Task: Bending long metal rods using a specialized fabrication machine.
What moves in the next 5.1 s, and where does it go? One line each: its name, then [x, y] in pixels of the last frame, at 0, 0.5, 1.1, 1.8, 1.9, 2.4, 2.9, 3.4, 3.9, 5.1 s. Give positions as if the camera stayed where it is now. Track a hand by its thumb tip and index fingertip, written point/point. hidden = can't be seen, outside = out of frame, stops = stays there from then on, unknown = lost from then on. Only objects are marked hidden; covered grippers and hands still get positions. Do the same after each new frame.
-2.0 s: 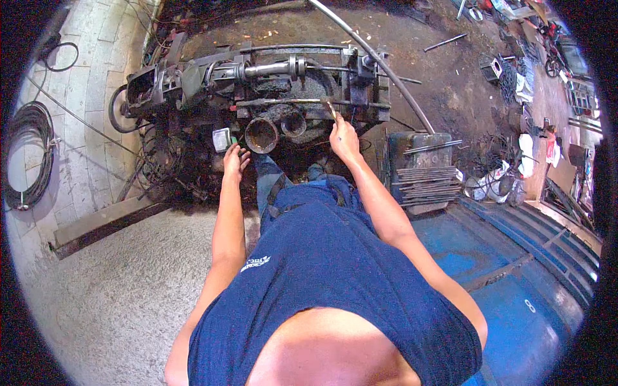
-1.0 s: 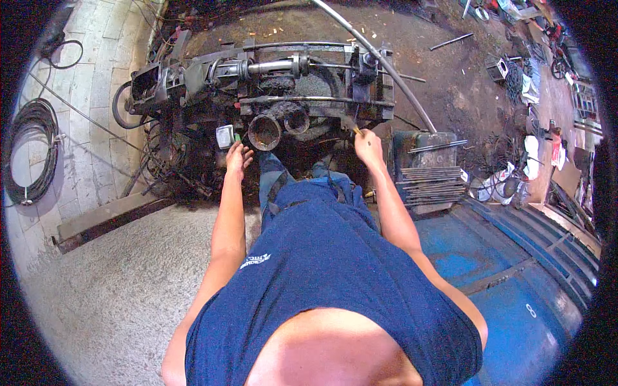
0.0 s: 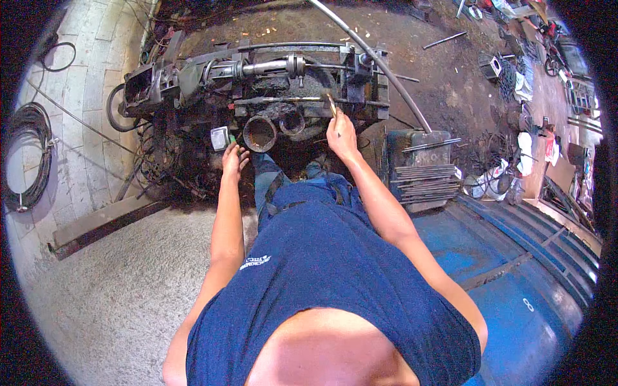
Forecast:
small brush with red handle: [332, 105] [330, 104] [316, 67] [324, 104] [325, 104] [326, 106] stops
right hand: [335, 120]/[337, 112] [334, 121]/[338, 110] [314, 90]/[324, 73] [328, 124]/[333, 108] [330, 125]/[334, 110] [333, 127]/[336, 109] stops

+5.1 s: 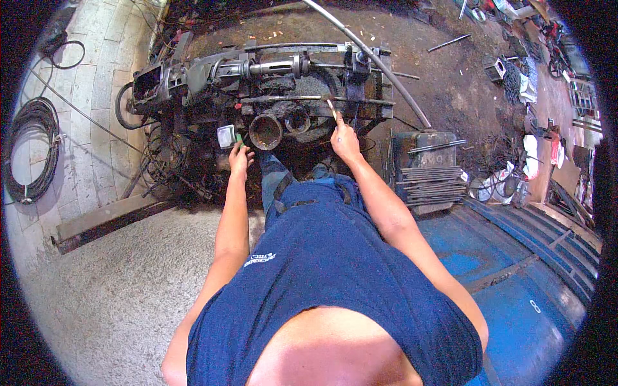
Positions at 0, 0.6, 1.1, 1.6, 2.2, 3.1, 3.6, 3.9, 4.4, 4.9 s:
small brush with red handle: [332, 108] [332, 109] [324, 78] [318, 95] [321, 102] stops
right hand: [337, 129]/[341, 113] [338, 130]/[340, 113] [325, 99]/[333, 83] [321, 113]/[325, 97] [329, 123]/[331, 104] stops

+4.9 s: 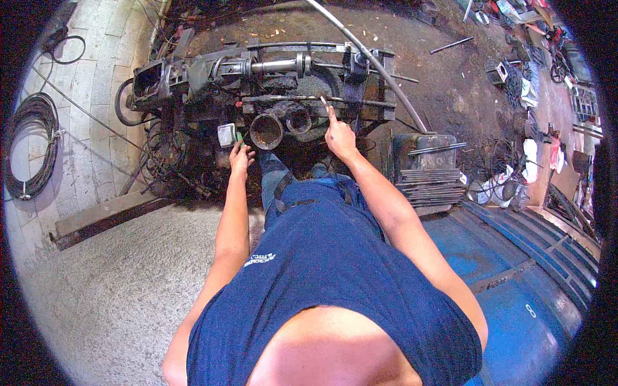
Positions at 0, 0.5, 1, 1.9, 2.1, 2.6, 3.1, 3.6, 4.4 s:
small brush with red handle: [324, 102] [325, 103] [324, 103] [326, 102] [323, 78] [319, 92] [320, 102] stops
right hand: [332, 129]/[334, 106] [333, 128]/[334, 108] [333, 128]/[334, 108] [330, 121]/[334, 102] [325, 101]/[330, 82] [320, 107]/[323, 89] [326, 129]/[328, 105] stops

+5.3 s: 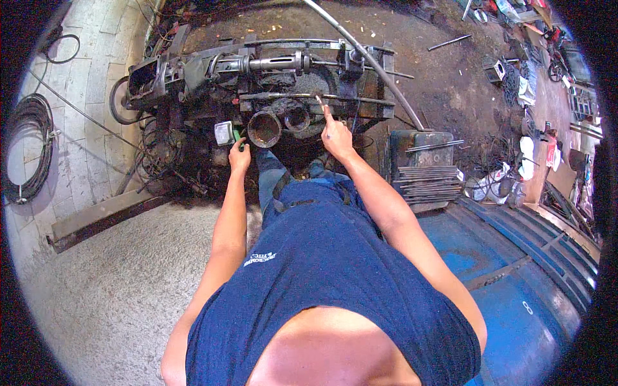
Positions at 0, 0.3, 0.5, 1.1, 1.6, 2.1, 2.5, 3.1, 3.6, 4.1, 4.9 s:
small brush with red handle: [320, 101] [318, 102] [320, 102] [320, 102] [320, 102] [320, 102] [320, 102] [319, 65] [317, 96] stops

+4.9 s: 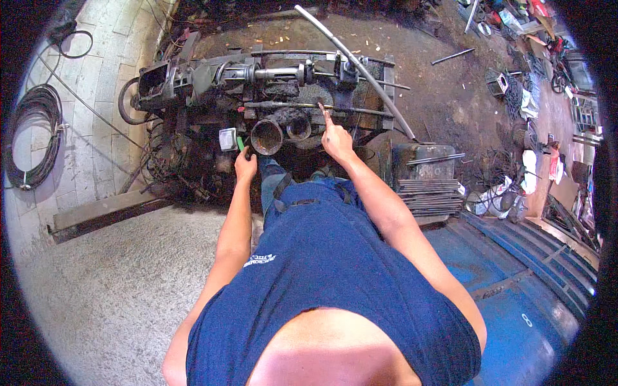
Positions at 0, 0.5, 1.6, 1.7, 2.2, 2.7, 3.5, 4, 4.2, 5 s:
small brush with red handle: [322, 108] [323, 109] [322, 109] [322, 108] [323, 109] [323, 109] [323, 108] [322, 86] [322, 102] [369, 133]
right hand: [329, 132]/[329, 111] [329, 133]/[330, 112] [329, 133]/[331, 112] [329, 133]/[330, 113] [329, 133]/[330, 113] [329, 133]/[330, 113] [329, 130]/[331, 112] [322, 104]/[327, 90] [323, 120]/[328, 106] [368, 142]/[366, 144]

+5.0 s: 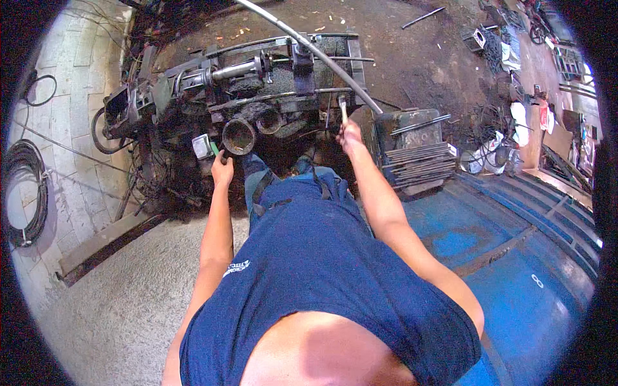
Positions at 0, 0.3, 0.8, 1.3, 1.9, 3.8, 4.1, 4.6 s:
small brush with red handle: [344, 111] [345, 103] [342, 99] [338, 94] stops
green-handled switch lever: [214, 149] [215, 149] [215, 147] [214, 146] [217, 147] [221, 152] [225, 156] [222, 150]
long steel lever bar: [320, 53] [320, 53] [320, 53] [312, 44] [314, 44] [323, 50] [325, 60] [339, 69]
left hand: [230, 157]/[221, 149] [230, 158]/[222, 150] [225, 154]/[221, 149] [220, 153]/[217, 150] [222, 151]/[217, 152] [229, 159]/[229, 162] [237, 160]/[230, 163] [221, 166]/[215, 167]
right hand: [344, 120]/[343, 122] [357, 102]/[350, 103] [301, 88]/[301, 82] [297, 40]/[309, 31] [295, 40]/[312, 32] [296, 38]/[316, 24] [294, 58]/[305, 40] [326, 117]/[333, 116]

